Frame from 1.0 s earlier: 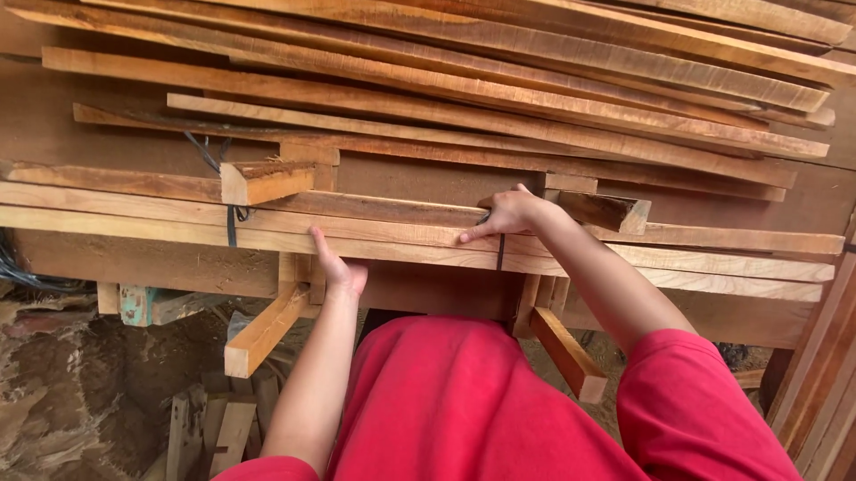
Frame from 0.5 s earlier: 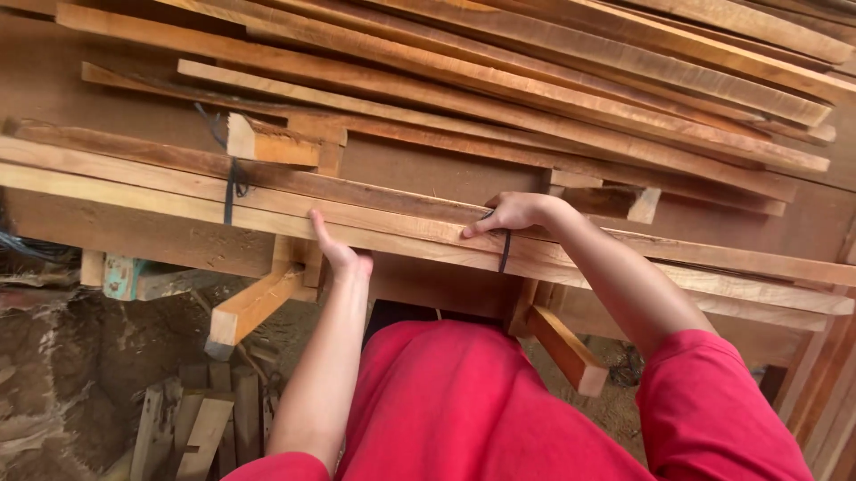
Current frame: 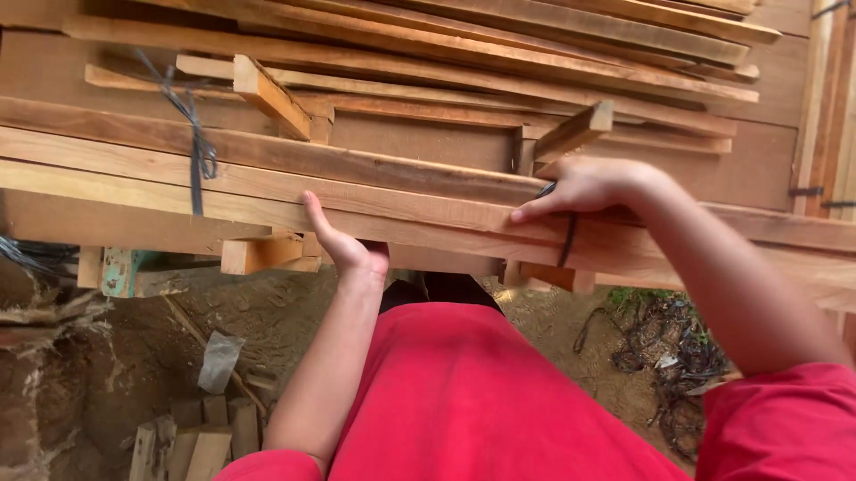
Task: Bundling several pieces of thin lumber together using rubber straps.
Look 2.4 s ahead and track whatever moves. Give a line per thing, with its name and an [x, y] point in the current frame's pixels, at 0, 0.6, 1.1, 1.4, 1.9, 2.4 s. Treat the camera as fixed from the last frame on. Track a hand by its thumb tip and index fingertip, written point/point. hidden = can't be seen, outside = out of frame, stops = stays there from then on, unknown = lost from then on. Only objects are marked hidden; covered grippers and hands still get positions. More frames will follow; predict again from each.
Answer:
strapped bundle of thin wooden slats: [395, 203] [541, 230] [669, 247] [665, 232] [646, 222] [619, 213]
left hand: [302, 197]/[323, 192] [477, 202]/[490, 170] [741, 182]/[663, 179] [738, 171]/[664, 168] [701, 155]/[627, 161] [644, 166]/[611, 163]
right hand: [515, 229]/[545, 215] [685, 342]/[681, 319] [682, 350]/[663, 353] [647, 318]/[626, 325] [641, 302]/[611, 311] [612, 296]/[586, 303]

